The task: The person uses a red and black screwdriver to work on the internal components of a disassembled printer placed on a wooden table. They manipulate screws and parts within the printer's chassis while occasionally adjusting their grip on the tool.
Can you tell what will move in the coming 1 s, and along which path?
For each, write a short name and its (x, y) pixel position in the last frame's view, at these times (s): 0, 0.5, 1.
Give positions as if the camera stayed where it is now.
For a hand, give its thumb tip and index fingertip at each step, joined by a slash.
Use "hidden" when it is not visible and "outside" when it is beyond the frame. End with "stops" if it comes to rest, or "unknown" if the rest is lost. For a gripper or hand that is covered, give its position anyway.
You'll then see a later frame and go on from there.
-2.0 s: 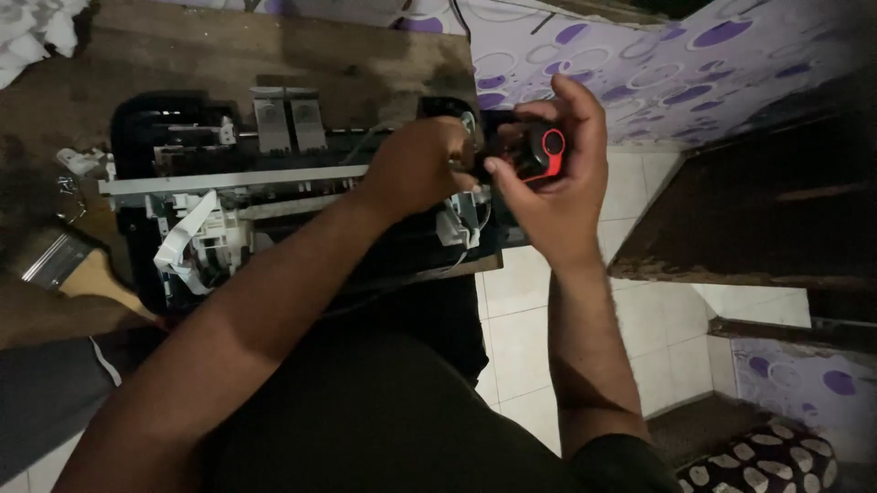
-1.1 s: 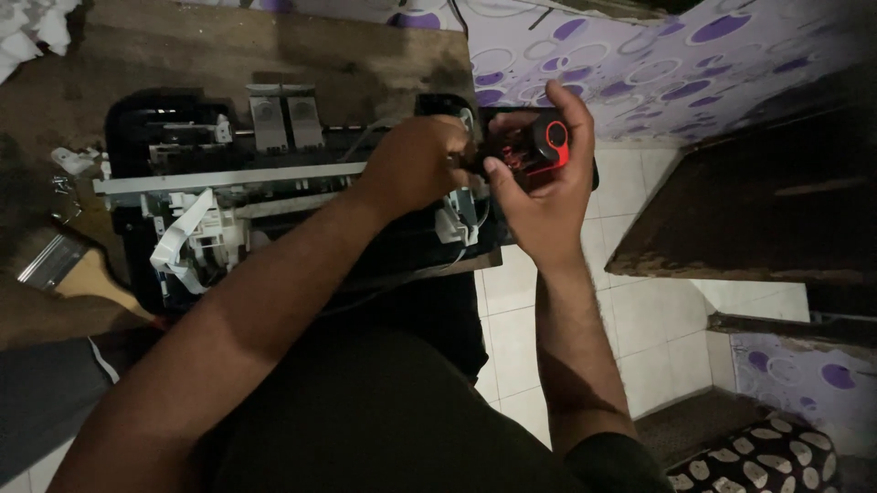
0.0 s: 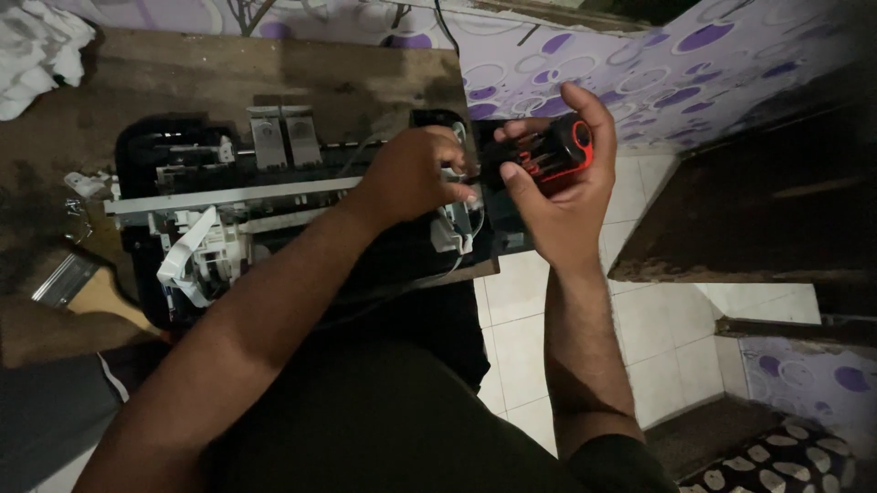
red and black screwdriver: (548, 153) (583, 161) (576, 171)
left hand: (475, 201)/(468, 181) (470, 210)/(469, 177) (398, 169)/(362, 207)
right hand: (504, 159)/(564, 94) (539, 166)/(617, 93) (603, 175)/(593, 144)

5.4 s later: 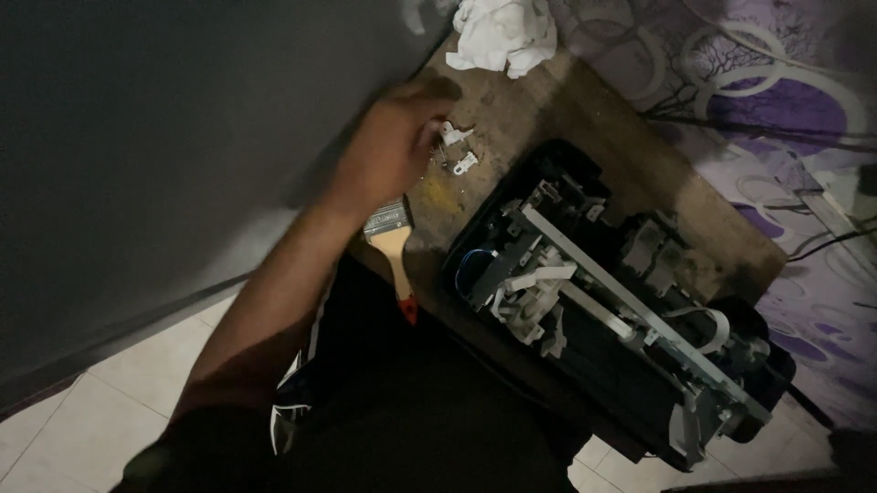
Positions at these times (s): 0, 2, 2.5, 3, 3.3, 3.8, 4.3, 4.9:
left hand: (432, 131)/(444, 126) outside (403, 176)/(396, 145) (404, 168)/(402, 157) (405, 171)/(401, 162) unknown

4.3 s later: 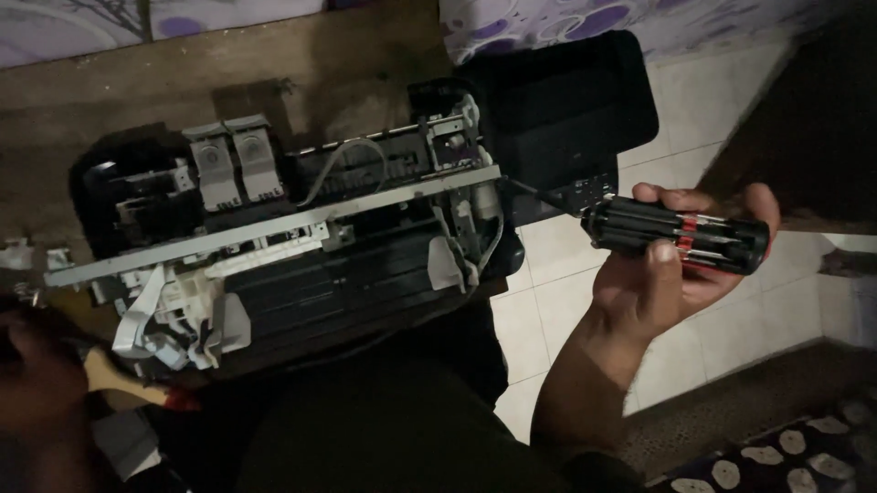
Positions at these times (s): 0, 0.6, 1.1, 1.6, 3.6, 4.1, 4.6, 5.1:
red and black screwdriver: (671, 234) (665, 256) (689, 213) (708, 179) hidden hidden (527, 393) (534, 302)
wooden-handled paintbrush: (110, 373) (110, 373) (110, 373) (110, 373) (89, 354) (79, 354) (69, 363) (67, 359)
left hand: (17, 320)/(55, 331) (9, 344)/(16, 327) outside outside (61, 382)/(19, 370) (61, 384)/(5, 372) (40, 405)/(8, 378) (26, 412)/(12, 371)
right hand: (667, 242)/(754, 196) (712, 272)/(693, 237) unknown

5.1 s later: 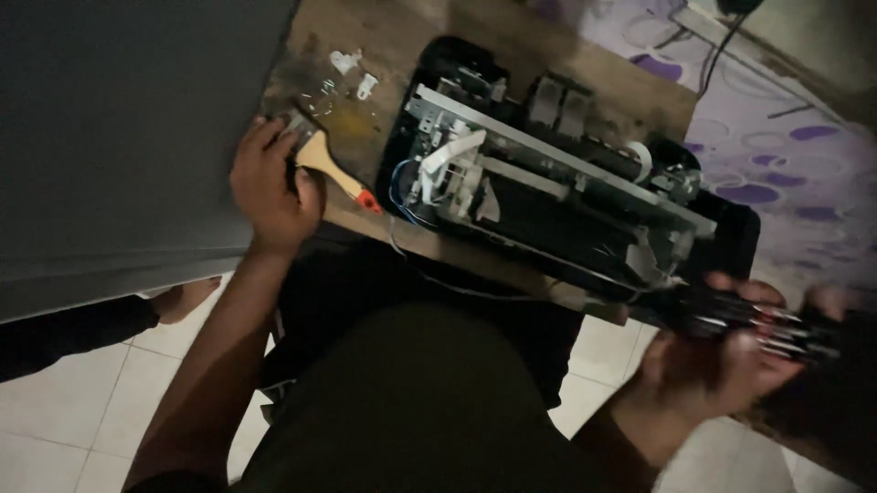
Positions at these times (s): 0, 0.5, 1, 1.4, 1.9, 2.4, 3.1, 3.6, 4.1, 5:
red and black screwdriver: (740, 319) (787, 364) (823, 389) (815, 393) (869, 369) (816, 294) (762, 261) (764, 260) (769, 278) (779, 265)
left hand: (298, 165)/(296, 133) (316, 163)/(300, 120) (640, 334)/(667, 323) (634, 360)/(656, 347) (530, 338)/(549, 317) (547, 263)/(562, 246) (560, 254)/(576, 243) (534, 249)/(567, 242) (539, 250)/(565, 240) (552, 253)/(568, 243)
right hand: (746, 336)/(822, 301) (823, 391)/outside (808, 412)/outside (752, 393)/(863, 350) (799, 342)/outside (732, 283)/(839, 254) (707, 268)/(764, 239) (714, 279)/(742, 254) (723, 298)/(742, 278) (746, 281)/(754, 264)

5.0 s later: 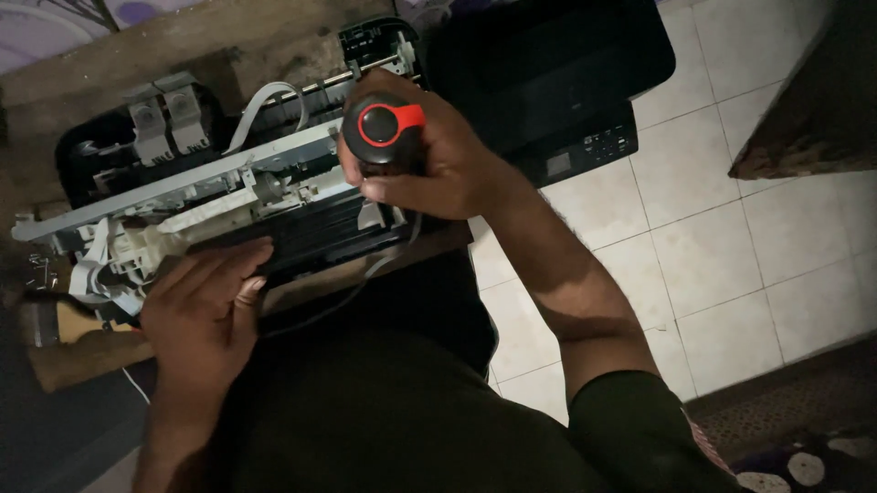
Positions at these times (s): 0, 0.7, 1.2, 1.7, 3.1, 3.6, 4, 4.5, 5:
red and black screwdriver: (382, 136) (375, 157) (371, 105) (349, 119) (384, 113) (383, 112) (392, 118) (386, 113) (364, 111)
left hand: (258, 269)/(268, 245) (258, 269)/(268, 246) (254, 271)/(268, 248) (255, 269)/(267, 249) (384, 171)/(369, 174) (370, 172)/(359, 181) (371, 174)/(353, 193) (389, 163)/(401, 160) (371, 153)/(363, 161)
right hand: (356, 188)/(352, 160) (369, 213)/(345, 163) (347, 165)/(348, 101) (339, 163)/(328, 88) (336, 154)/(329, 68) (316, 156)/(322, 57) (323, 195)/(332, 40) (308, 146)/(324, 31) (294, 154)/(291, 51)

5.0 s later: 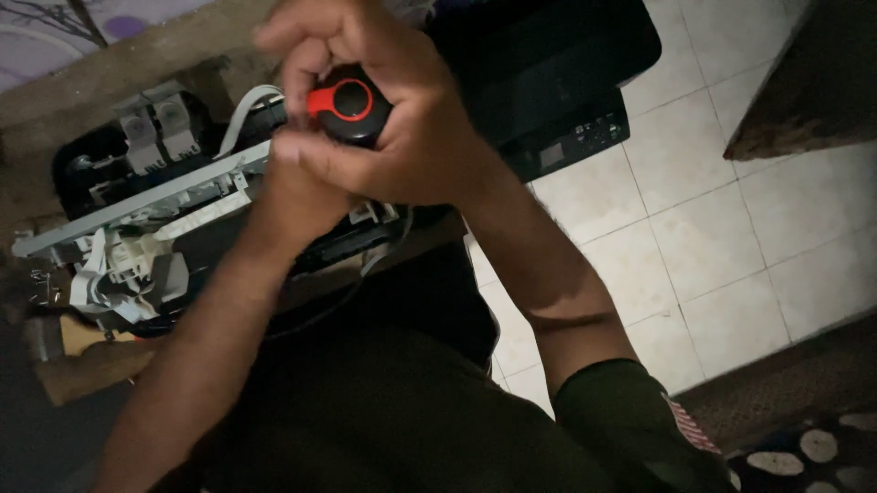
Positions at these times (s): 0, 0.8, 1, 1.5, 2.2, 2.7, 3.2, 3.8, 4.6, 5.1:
red and black screwdriver: (348, 107) (327, 107) (334, 111) (349, 95) (359, 44) outside (9, 99) outside outside outside
left hand: (360, 150)/(352, 158) (358, 169)/(353, 159) (351, 167)/(345, 169) (373, 159)/(360, 146) (389, 161)/(320, 178) (388, 203)/(374, 136) (183, 227)/(261, 208) (98, 341)/(116, 313) (151, 306)/(154, 310) (137, 325)/(135, 308)
right hand: (280, 149)/(269, 46) (262, 152)/(266, 39) (290, 149)/(302, 35) (298, 114)/(300, 29) (283, 51)/(302, 35) outside unknown

